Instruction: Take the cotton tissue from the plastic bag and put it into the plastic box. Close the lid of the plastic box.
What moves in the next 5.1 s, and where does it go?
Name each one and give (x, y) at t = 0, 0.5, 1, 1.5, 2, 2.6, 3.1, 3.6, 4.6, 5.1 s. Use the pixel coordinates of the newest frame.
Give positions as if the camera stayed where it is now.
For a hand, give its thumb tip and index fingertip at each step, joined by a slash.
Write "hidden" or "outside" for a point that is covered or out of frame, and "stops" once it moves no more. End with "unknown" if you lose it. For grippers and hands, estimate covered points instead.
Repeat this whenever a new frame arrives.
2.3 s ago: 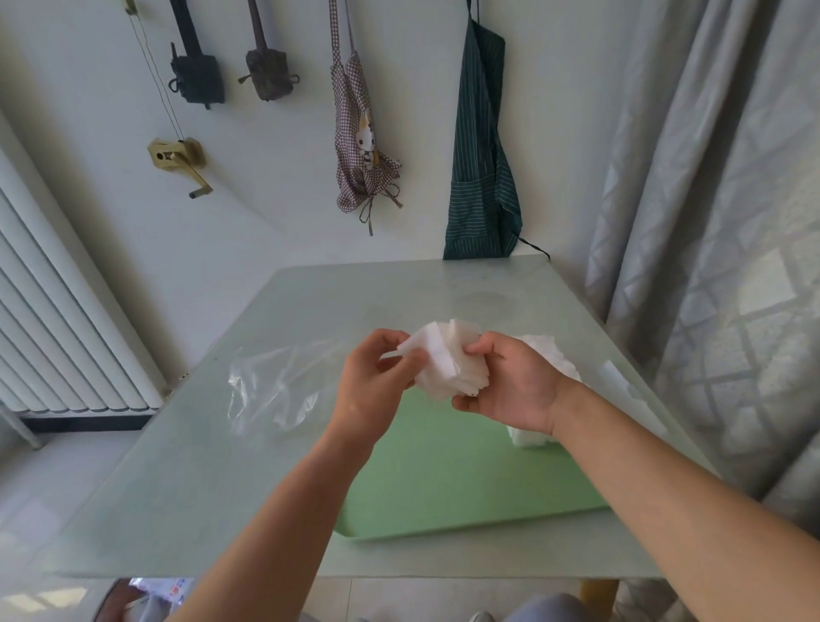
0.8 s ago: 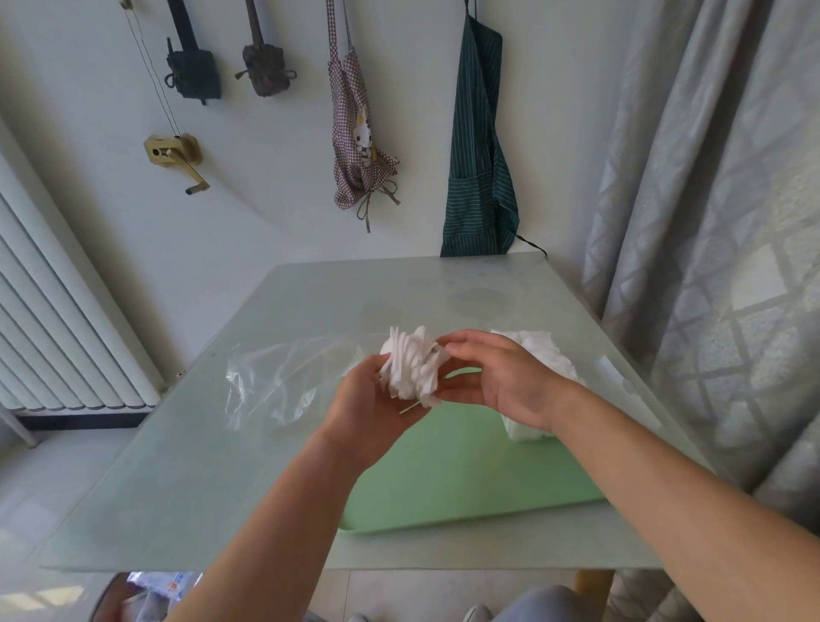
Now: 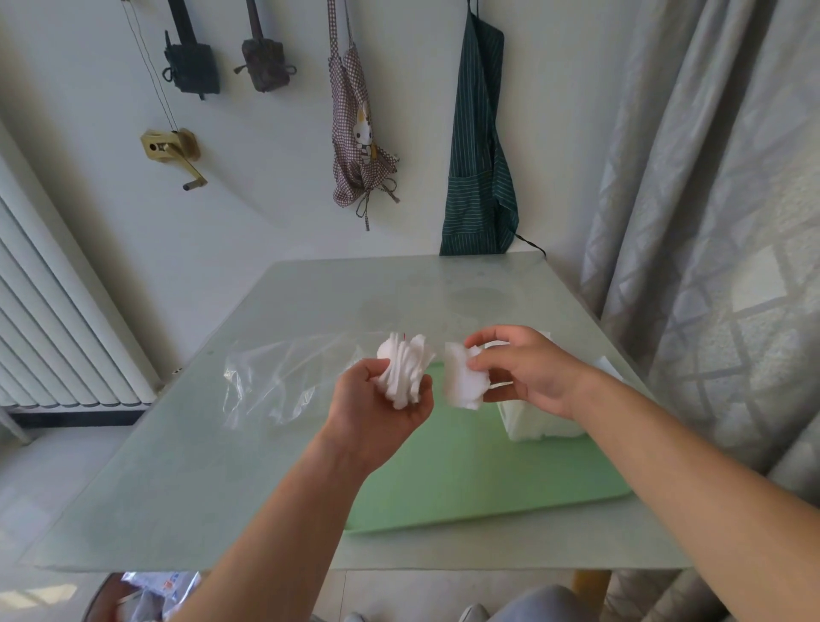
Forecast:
stack of white cotton tissues: (405, 368) (475, 365) (485, 367) (505, 370) (579, 335) (554, 362) (540, 381) (534, 394) stops
plastic box with hinged lid: (538, 412) (538, 412) (538, 412) (538, 412) (538, 412) (538, 412) (546, 412) (545, 403) (540, 400) (505, 390)
left hand: (400, 368)/(419, 358) (473, 362)/(486, 346) (484, 368)/(476, 349) (510, 376)/(479, 337) (528, 357)/(512, 339) (531, 417)/(536, 327) (513, 381)/(514, 338) (512, 400)/(515, 338) (512, 398)/(515, 336) (513, 406)/(443, 366)
right hand: (468, 365)/(463, 348) (493, 368)/(482, 356) (502, 360)/(490, 350) (499, 379)/(491, 368) (576, 333)/(562, 329) (558, 347)/(525, 345) (534, 375)/(524, 371) (540, 408)/(515, 389) (524, 415)/(512, 400) (538, 396)/(542, 392)

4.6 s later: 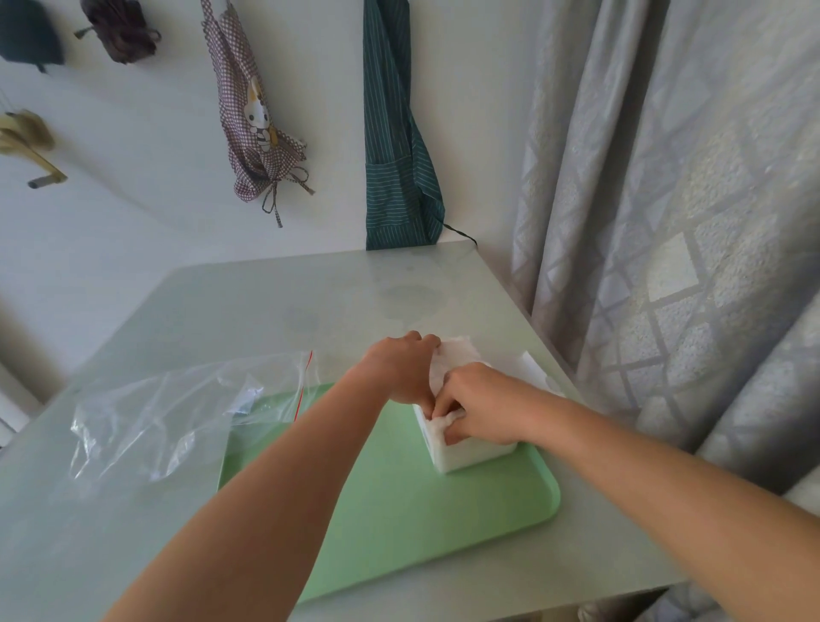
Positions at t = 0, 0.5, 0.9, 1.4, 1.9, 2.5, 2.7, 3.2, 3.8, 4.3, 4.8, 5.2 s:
plastic box with hinged lid: (464, 413) (421, 411) (403, 422) (400, 423) (408, 423) (410, 428) (412, 433) (408, 435) (408, 439) (406, 445) (407, 435) (408, 428)
left hand: (433, 416)/(435, 343) (429, 430)/(353, 388) (395, 426)/(386, 372) (380, 389)/(386, 367) (330, 393)/(332, 400) (345, 401)/(337, 385) (349, 404)/(338, 387) (333, 434)/(339, 388) (360, 490)/(352, 421) (347, 453)/(350, 414) (381, 470)/(332, 389) (383, 451)/(348, 386)
right hand: (442, 439)/(429, 422) (453, 419)/(459, 411) (443, 422)/(419, 415) (452, 378)/(445, 387) (459, 383)/(452, 386) (435, 398)/(456, 376) (439, 396)/(454, 379) (455, 430)/(437, 389) (429, 486)/(450, 399) (410, 472)/(467, 354) (401, 467)/(445, 399) (402, 460)/(444, 396)

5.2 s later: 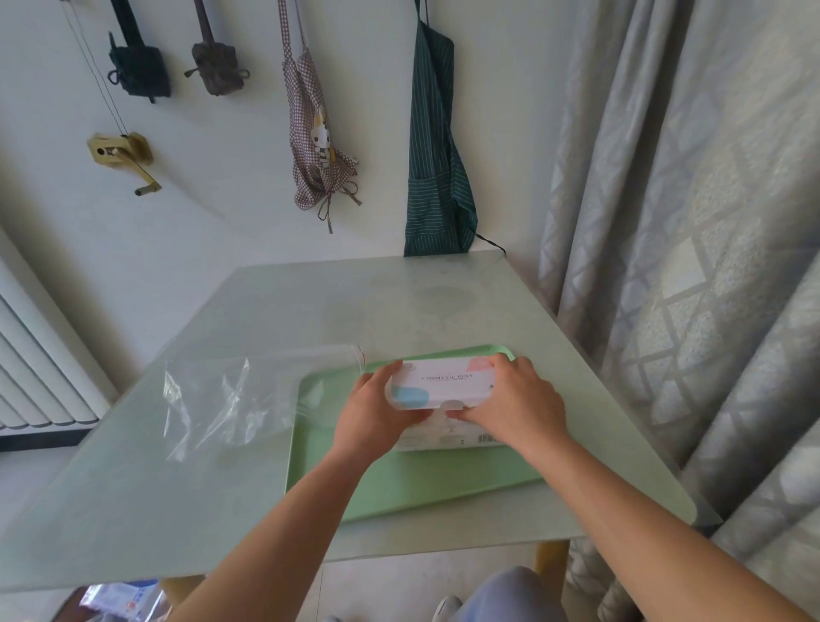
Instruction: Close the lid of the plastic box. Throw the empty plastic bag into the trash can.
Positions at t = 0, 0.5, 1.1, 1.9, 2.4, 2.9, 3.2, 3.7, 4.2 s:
plastic box with hinged lid: (445, 403) (445, 403) (443, 400) (453, 378) (464, 373) (464, 373) (464, 373) hidden hidden
clear plastic zip bag: (256, 400) (256, 400) (256, 400) (256, 400) (233, 397) (89, 393) outside outside (44, 608)
left hand: (430, 408)/(400, 357) (415, 422)/(420, 376) (427, 424)/(408, 374) (399, 371)/(396, 361) (291, 416)/(307, 408) (36, 472)/outside outside outside outside
right hand: (446, 414)/(481, 368) (469, 426)/(478, 371) (472, 423)/(493, 369) (487, 364)/(481, 352) (370, 429)/(334, 365) (139, 368)/(128, 380) outside outside outside/(69, 608)

